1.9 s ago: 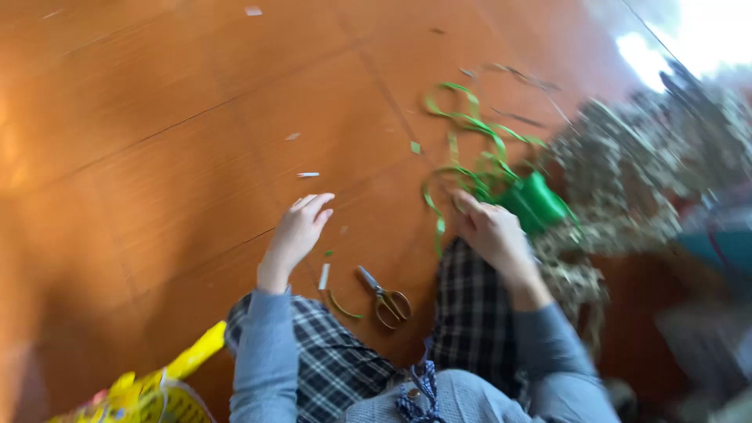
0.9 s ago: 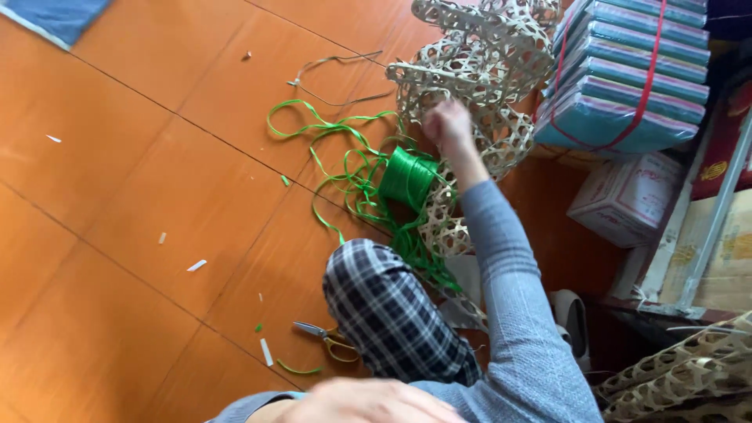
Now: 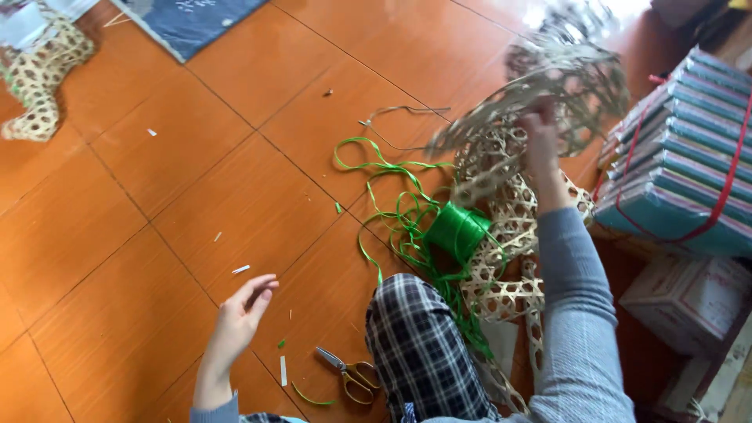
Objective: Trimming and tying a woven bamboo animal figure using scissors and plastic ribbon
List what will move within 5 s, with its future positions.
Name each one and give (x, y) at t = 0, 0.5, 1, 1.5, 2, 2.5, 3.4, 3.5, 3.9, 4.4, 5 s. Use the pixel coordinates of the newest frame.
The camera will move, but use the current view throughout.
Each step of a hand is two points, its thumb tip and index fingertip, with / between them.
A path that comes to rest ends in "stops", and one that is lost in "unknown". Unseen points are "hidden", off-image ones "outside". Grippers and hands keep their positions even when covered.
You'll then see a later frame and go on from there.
woven bamboo horse figure: (552, 88) (198, 180) (153, 252) (158, 228) (149, 234) (145, 233) (140, 269) (131, 269) (131, 282) (119, 263) (124, 259)
gold-handled scissors: (349, 375) (349, 375) (349, 375) (349, 375) (349, 375) (349, 375) (349, 375) (349, 375) (356, 355) (309, 340) (268, 329)
left hand: (269, 294)/(276, 278) (239, 274)/(232, 251) (233, 287)/(214, 276) (241, 289)/(216, 278) (220, 294)/(196, 284) (191, 286)/(161, 279) (238, 276)/(246, 274) (226, 277)/(237, 276) (187, 293)/(207, 287) (189, 286)/(189, 274) (199, 284)/(205, 270)
right hand: (525, 113)/(529, 106) (239, 269)/(221, 252) (231, 265)/(211, 257) (264, 199)/(256, 200) (394, 172)/(395, 161) (262, 275)/(273, 261) (285, 255)/(271, 260) (308, 298)/(310, 281) (376, 362)/(366, 344) (316, 340)/(320, 336) (293, 330)/(295, 298)

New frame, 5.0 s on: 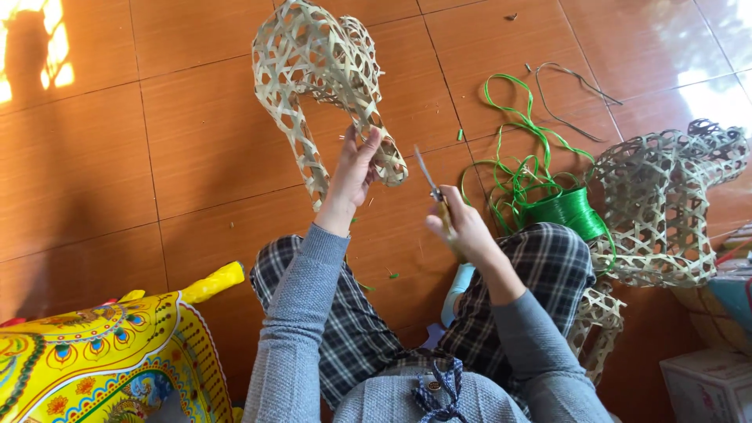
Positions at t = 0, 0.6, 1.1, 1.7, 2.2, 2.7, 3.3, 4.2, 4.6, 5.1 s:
woven bamboo horse figure: (317, 68) (333, 61) (330, 66) (316, 78) (334, 112) (348, 111) (361, 127) (367, 136) (374, 142) (379, 57)
gold-handled scissors: (441, 202) (445, 210) (445, 211) (448, 205) (421, 231) (425, 227) (448, 211) (462, 205) (475, 208) (455, 226)
left hand: (376, 130)/(366, 122) (405, 140)/(381, 124) (405, 143)/(379, 127) (397, 132)/(372, 123) (359, 126)/(362, 123) (385, 133)/(376, 137) (418, 151)/(409, 157) (427, 159)/(428, 166) (447, 169)/(442, 175) (422, 164)/(406, 149)
right hand: (426, 219)/(435, 193) (424, 218)/(437, 206) (431, 215)/(438, 205) (433, 207)/(439, 201) (432, 217)/(398, 226) (435, 210)/(398, 221) (453, 193)/(427, 198) (440, 196)/(438, 195) (450, 197)/(448, 206) (459, 205)/(459, 209)

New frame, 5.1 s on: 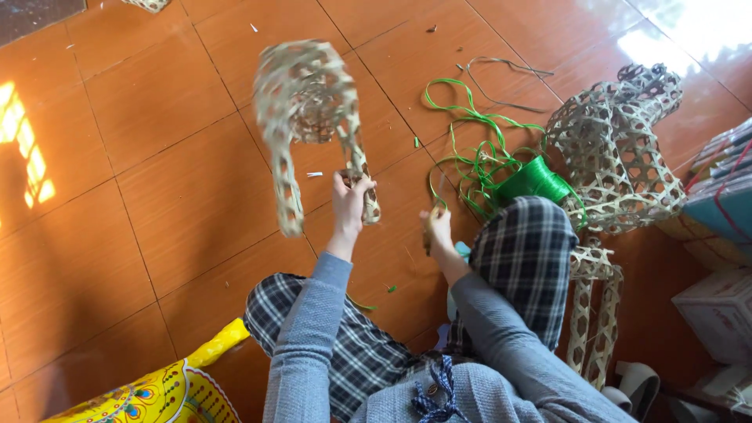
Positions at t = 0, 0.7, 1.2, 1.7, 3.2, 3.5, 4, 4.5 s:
woven bamboo horse figure: (308, 100) (336, 41) (364, 80) (276, 159) (287, 123) (287, 112) (277, 109) (281, 110)
gold-handled scissors: (430, 229) (404, 255) stops
left hand: (376, 181)/(359, 172) (362, 191)/(358, 169) (341, 193)/(344, 188) (163, 156)/(212, 139) (291, 156)/(251, 129) (305, 163)/(290, 138) (303, 166)/(276, 139) (311, 167)/(276, 131)
right hand: (430, 209)/(432, 213) (409, 136)/(394, 138) (408, 147)/(406, 144) (428, 204)/(429, 190) (349, 152)/(345, 138) (355, 139)/(350, 124) (333, 178)/(333, 168) (325, 181)/(339, 151)

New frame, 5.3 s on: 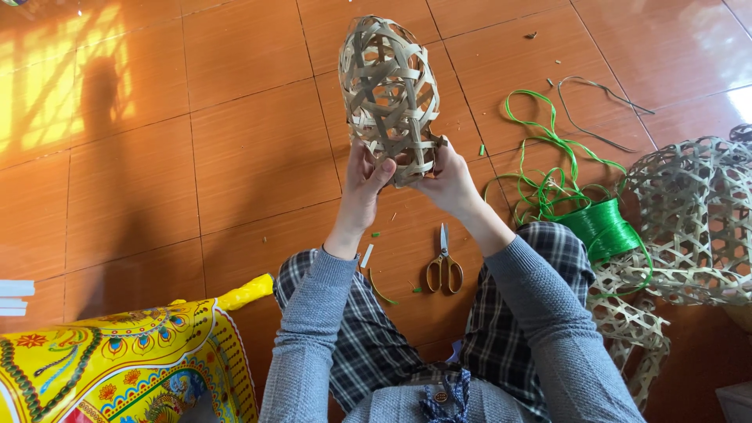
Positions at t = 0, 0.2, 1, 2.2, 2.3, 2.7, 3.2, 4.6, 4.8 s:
woven bamboo horse figure: (389, 96) (387, 96) (390, 102) (390, 101) (391, 100) (420, 79) (412, 79) (372, 97) (378, 98)
left hand: (395, 161)/(382, 129) (397, 162)/(382, 126) (394, 165)/(383, 132) (394, 153)/(384, 128) (392, 156)/(384, 127) (398, 161)/(393, 156) (408, 161)/(406, 157) (386, 146)/(360, 108) (391, 150)/(363, 109)
right hand: (393, 176)/(416, 152) (391, 173)/(413, 152) (410, 170)/(431, 161) (418, 164)/(422, 165) (419, 164)/(424, 165) (436, 147)/(437, 139) (432, 153)/(432, 143) (415, 192)/(411, 200) (406, 206)/(403, 214)

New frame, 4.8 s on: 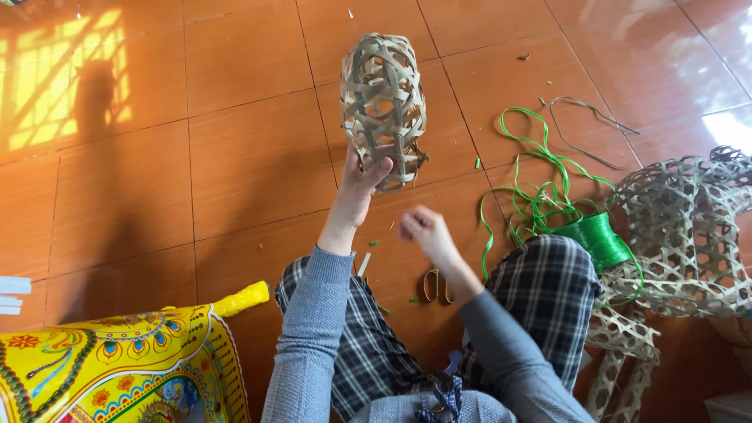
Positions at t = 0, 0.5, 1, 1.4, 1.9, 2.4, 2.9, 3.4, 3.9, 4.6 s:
woven bamboo horse figure: (383, 108) (347, 100) (341, 106) (359, 112) (363, 112) (370, 114) (378, 118) (382, 120) (376, 115) (362, 114)
gold-handled scissors: (437, 275) (439, 271) (437, 266) (440, 273) (437, 225) (442, 224) (446, 227) (441, 229) (432, 240) (421, 308)
left hand: (395, 158)/(367, 119) (377, 150)/(348, 120) (381, 164)/(351, 127) (399, 175)/(362, 137) (400, 178)/(360, 142) (407, 182)/(367, 145) (416, 185)/(371, 147) (418, 188)/(377, 148) (401, 180)/(371, 143) (326, 150)/(346, 134)
right hand: (404, 216)/(401, 223) (429, 288)/(439, 271) (423, 283)/(443, 262) (417, 259)/(428, 254) (424, 228)/(428, 216) (429, 226)/(433, 216) (438, 230)/(438, 220) (435, 232)/(435, 225) (422, 243)/(429, 238) (416, 154)/(402, 146)

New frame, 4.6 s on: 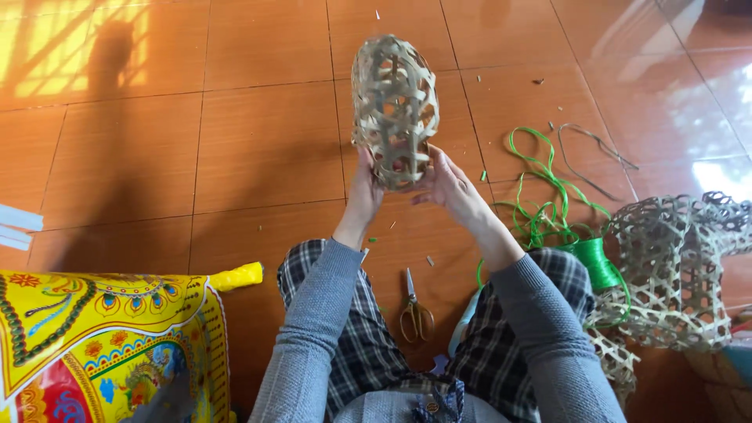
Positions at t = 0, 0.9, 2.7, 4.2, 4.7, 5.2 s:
woven bamboo horse figure: (395, 108) (421, 119) (422, 129) (379, 125) stops
left hand: (363, 135)/(378, 125) (399, 171)/(398, 161) (429, 163)/(392, 131) (404, 183)/(374, 155) (405, 182)/(377, 161) (402, 186)/(370, 158)
right hand: (439, 155)/(424, 146) (426, 171)/(419, 151) (413, 186)/(391, 179) outside (468, 324)/(435, 289) (403, 243)/(403, 227)

